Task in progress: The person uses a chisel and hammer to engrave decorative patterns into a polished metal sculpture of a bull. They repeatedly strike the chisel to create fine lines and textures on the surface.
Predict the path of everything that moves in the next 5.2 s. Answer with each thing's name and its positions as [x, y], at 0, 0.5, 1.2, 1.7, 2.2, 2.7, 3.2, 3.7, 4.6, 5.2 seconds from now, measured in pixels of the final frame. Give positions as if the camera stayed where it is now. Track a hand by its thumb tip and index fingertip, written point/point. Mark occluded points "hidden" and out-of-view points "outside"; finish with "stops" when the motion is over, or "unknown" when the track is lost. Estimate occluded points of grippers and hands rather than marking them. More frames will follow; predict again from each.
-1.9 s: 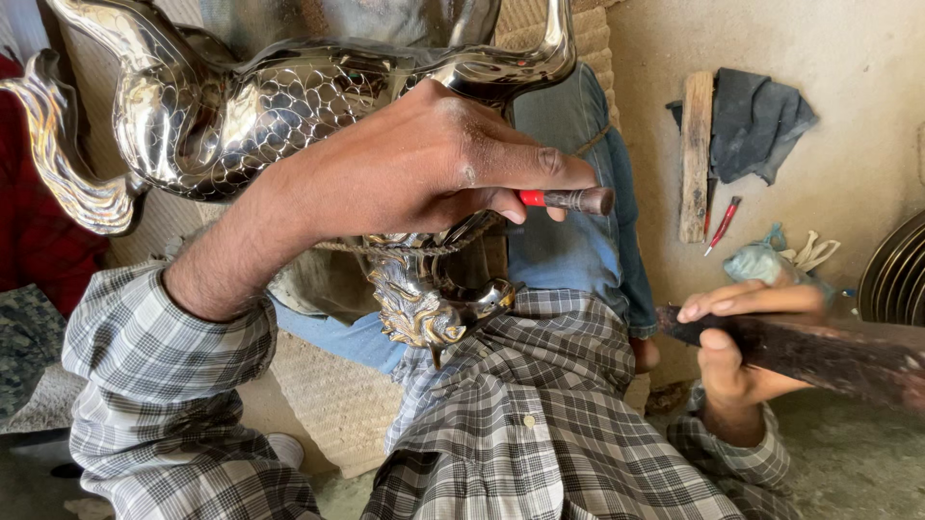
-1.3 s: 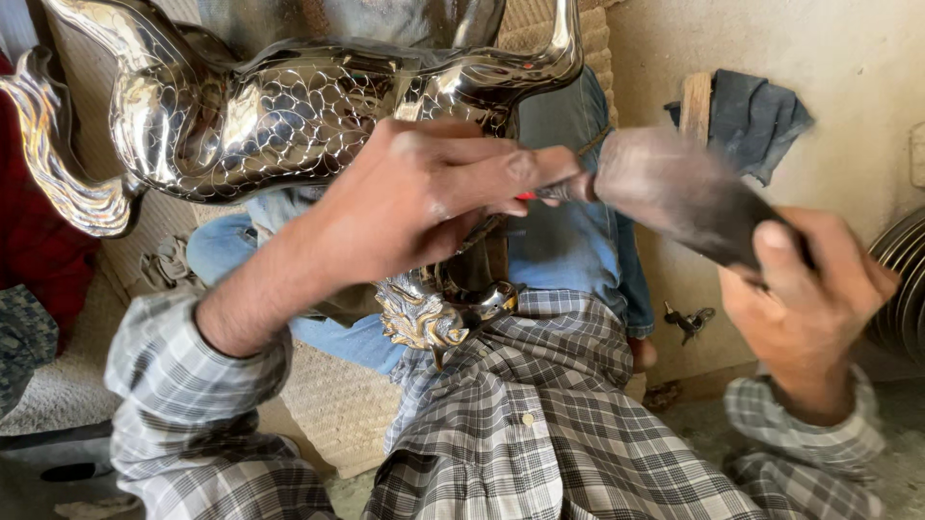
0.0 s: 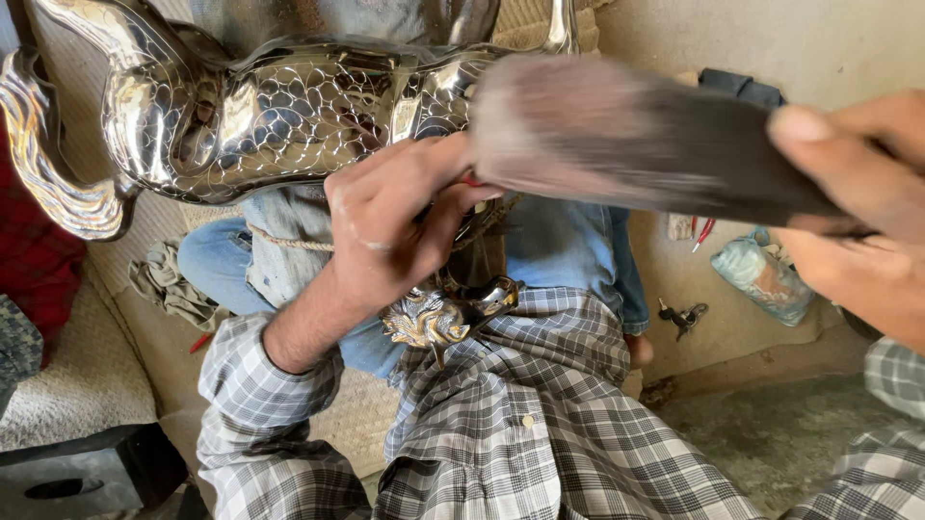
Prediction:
steel chisel with red band: [471, 178] [549, 195] [556, 200] [553, 223] [560, 215] [539, 179] [483, 171] [473, 173] [456, 176] [491, 159]
dark wooden mallet stick: [672, 147] [688, 212] [808, 297] [695, 268] [795, 243] [673, 181] [709, 112] [588, 159] [769, 80] [669, 121]
left hand: [483, 174]/[486, 153] [476, 191]/[587, 162] [524, 209]/[607, 180] [511, 212]/[601, 206] [495, 193]/[595, 190] [489, 185]/[550, 156] [478, 166]/[483, 134] [439, 218]/[399, 186] [472, 177]/[455, 157] [499, 169]/[502, 123]
right hand: [790, 203]/[783, 138] [701, 228]/[753, 217] [703, 252]/[787, 247] [666, 280]/[734, 277] [693, 234]/[797, 228] [706, 209]/[758, 190] [765, 186]/[747, 106] [766, 175]/[664, 139] [791, 159]/[740, 128] [751, 178]/[737, 94]

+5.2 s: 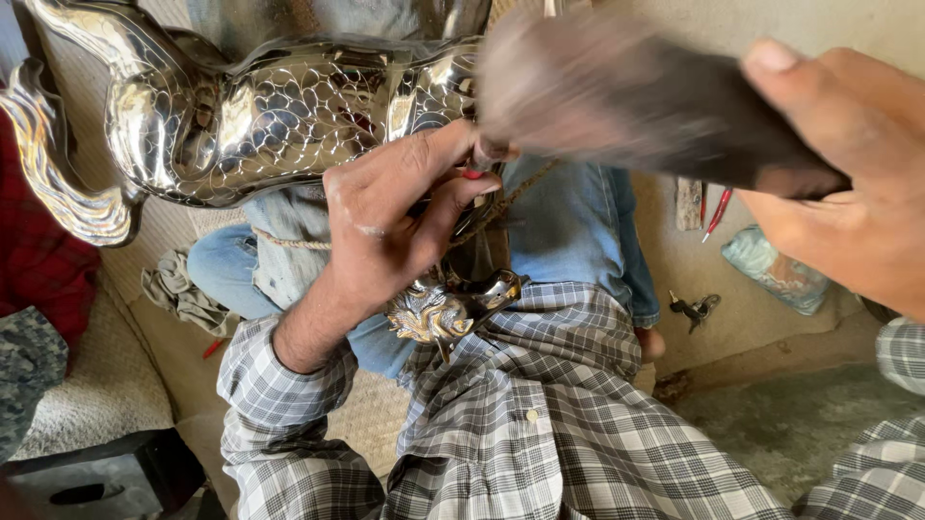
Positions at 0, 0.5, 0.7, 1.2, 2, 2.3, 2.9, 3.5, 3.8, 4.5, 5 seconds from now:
steel chisel with red band: [478, 162] [496, 164] [527, 186] [550, 241] [526, 373] [515, 430] [555, 180] [549, 224] [554, 218] [557, 186] [551, 169]
dark wooden mallet stick: [658, 113] [650, 134] [833, 138] [806, 305] [766, 347] [735, 297] [739, 252] [791, 342] [707, 255] [776, 212] [726, 175]
left hand: [488, 171]/[486, 125] [483, 176]/[510, 125] [489, 179]/[546, 152] [501, 220]/[578, 228] [568, 394]/[619, 420] [500, 487]/[541, 457] [531, 200]/[608, 159] [526, 239]/[620, 228] [526, 217]/[616, 210] [526, 197]/[610, 165] [489, 171]/[565, 147]
right hand: [746, 167]/[723, 83] [738, 185]/[737, 108] [746, 191]/[876, 123] [673, 243]/[721, 242] [647, 249]/[786, 267] [604, 249]/[631, 241] [616, 266]/[657, 248] [668, 284]/[802, 302] [642, 245]/[737, 235] [652, 240]/[790, 235] [682, 215]/[816, 192]

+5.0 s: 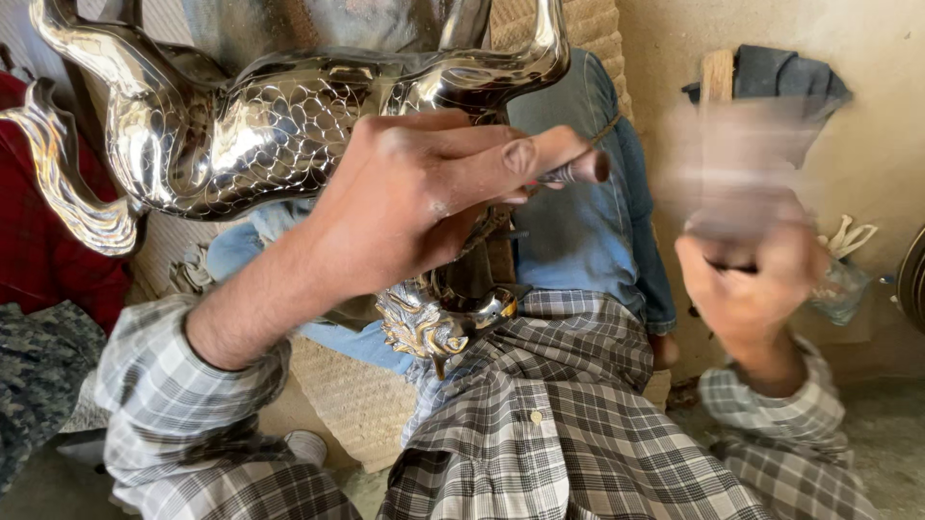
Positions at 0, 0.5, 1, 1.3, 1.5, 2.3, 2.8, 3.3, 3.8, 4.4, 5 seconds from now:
steel chisel with red band: [549, 178] [457, 173] [446, 186] [420, 180] [418, 179] [434, 156] [456, 144] [471, 164] [533, 193] [557, 229] [451, 147]
dark wooden mallet stick: [737, 181] [622, 117] [578, 96] [610, 77] [600, 66] [747, 34] [644, 75] [641, 90] [737, 154] [705, 238] [750, 279]
left hand: [490, 180]/[560, 157] [457, 167]/[455, 122] [456, 183]/[425, 177] [447, 184]/[385, 161] [448, 186]/[388, 165] [464, 166]/[419, 127] [476, 166]/[444, 102] [484, 178]/[477, 115] [497, 186]/[553, 151] [496, 195]/[599, 213] [471, 153]/[471, 105]
right hand: [695, 220]/[829, 199] [764, 193]/[729, 126] [771, 151]/[686, 91] [786, 124]/[727, 45] [793, 130]/[728, 54] [792, 114]/[711, 53] [763, 150]/[728, 104] [826, 146]/[823, 101] [745, 208]/[833, 138] [667, 233]/[731, 228] [622, 251]/[655, 243]

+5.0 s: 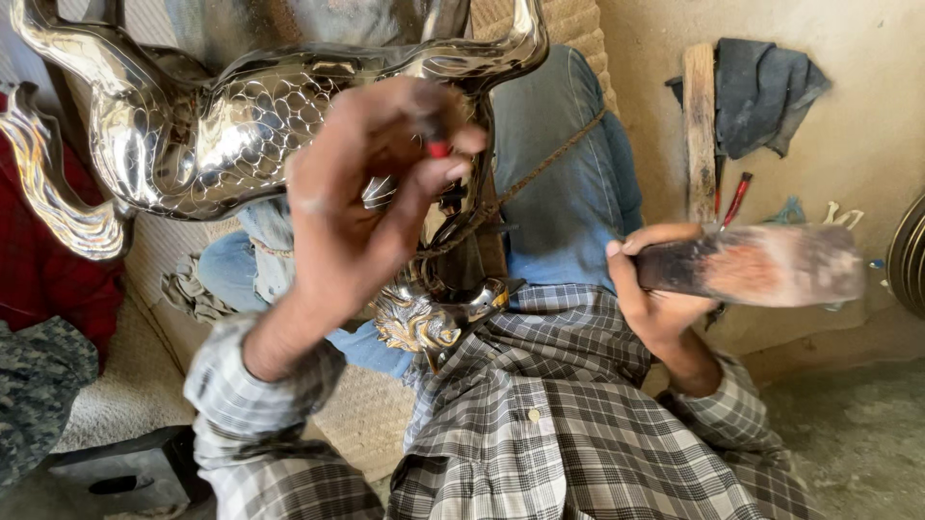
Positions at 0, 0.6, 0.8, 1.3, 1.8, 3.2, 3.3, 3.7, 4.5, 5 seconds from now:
steel chisel with red band: [435, 140] [439, 169] [434, 173] [451, 161] [488, 156] [540, 226] [543, 228] [545, 250] [555, 231] [543, 170]
dark wooden mallet stick: [744, 266] [731, 112] [861, 111] [665, 59] [734, 64] [753, 260] [808, 301] [676, 288] [774, 332] [694, 251]
left hand: [456, 146]/[453, 96] [463, 170]/[421, 142] [461, 171]/[426, 132] [465, 175]/[439, 140] [478, 161]/[492, 129] [502, 226]/[579, 221] [507, 228]/[587, 225] [506, 236]/[581, 248] [529, 227]/[607, 237] [514, 176]/[591, 157]
right hand: [616, 243]/[649, 233] [701, 191]/[808, 104] [741, 183]/[768, 167] [730, 163]/[769, 30] [739, 168]/[789, 61] [644, 242]/[677, 234] [662, 243]/[697, 245] [647, 253]/[674, 252] [664, 235]/[695, 245] [646, 237]/[675, 228]

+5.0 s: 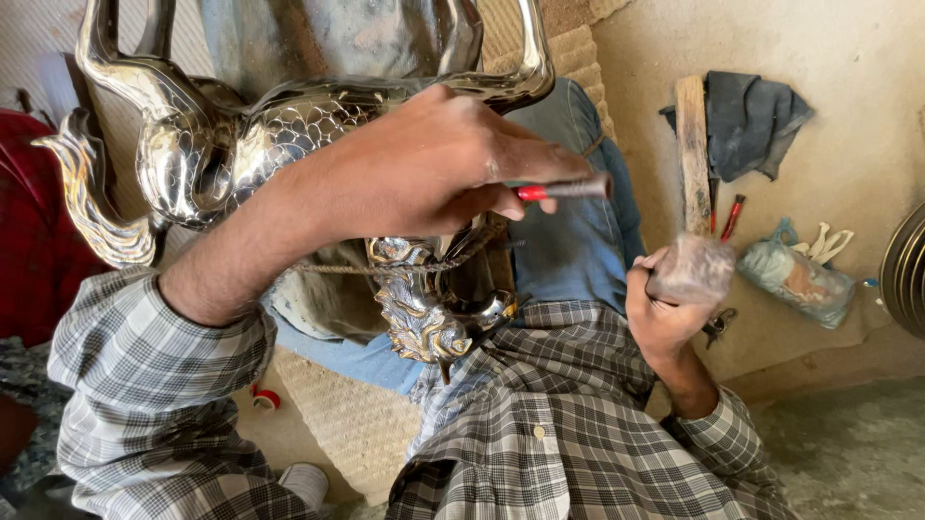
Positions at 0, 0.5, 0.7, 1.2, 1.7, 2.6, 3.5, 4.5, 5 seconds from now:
steel chisel with red band: [546, 192] [543, 221] [541, 222] [538, 211] [530, 201] [451, 179] hidden [391, 220] [485, 138]
dark wooden mallet stick: [691, 272] [747, 285] [794, 327] [804, 304] [778, 201] [596, 127] [540, 164] [543, 148] [720, 170]
left hand: [519, 198]/[590, 181] [516, 236]/[581, 215] [517, 238]/[583, 214] [485, 216]/[574, 202] [460, 200]/[562, 175] [465, 175]/[459, 125] [437, 239]/[388, 210] [427, 213]/[391, 177] [491, 159]/[500, 95]
right hand: [645, 258]/[672, 249] [651, 254]/[673, 253] [654, 260]/[694, 267] [682, 253]/[757, 247] [681, 210]/[738, 191] [709, 150]/[685, 39] [722, 153]/[587, 92] [741, 162]/[621, 106] [594, 248]/[614, 216]

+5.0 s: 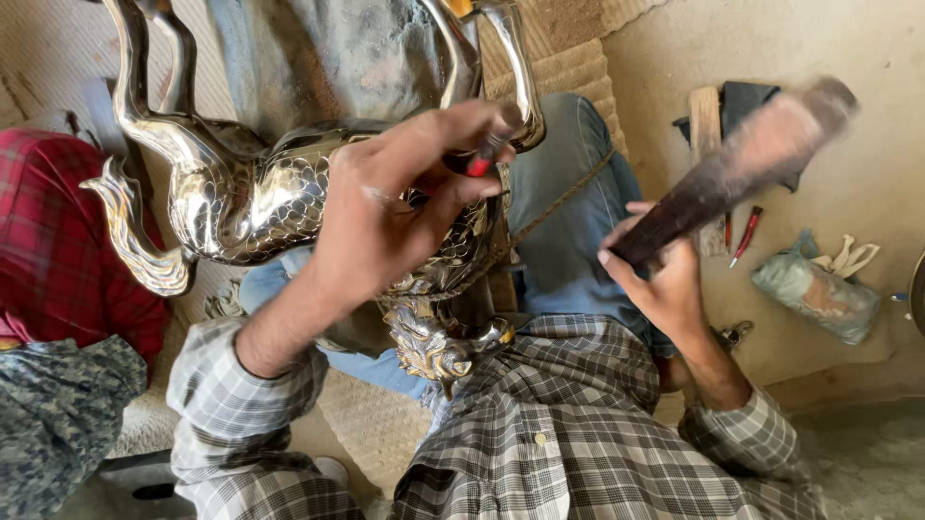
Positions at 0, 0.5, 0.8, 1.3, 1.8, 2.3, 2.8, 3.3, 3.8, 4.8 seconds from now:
steel chisel with red band: [484, 156] [518, 192] [507, 196] [463, 159] [429, 163] [428, 172] [462, 153] [486, 159] [508, 166] [540, 245]
dark wooden mallet stick: [730, 176] [818, 217] [672, 167] [852, 87] [670, 71] [591, 112] [812, 94] [788, 117] [645, 140] [630, 271]
left hand: [491, 175]/[497, 116] [488, 202]/[556, 159] [476, 201]/[539, 169] [469, 182]/[461, 119] [449, 175]/[426, 116] [450, 184]/[411, 127] [473, 169]/[463, 121] [481, 170]/[490, 131] [491, 169]/[529, 127] [513, 242]/[575, 236]
right hand: [603, 255]/[622, 224] [712, 262]/[845, 202] [704, 217]/[736, 178] [752, 158]/[768, 155] [685, 129]/[661, 74] [732, 125]/[650, 61] [741, 149]/[770, 110] [722, 168]/[751, 110] [698, 192]/[735, 117] [619, 247]/[670, 256]

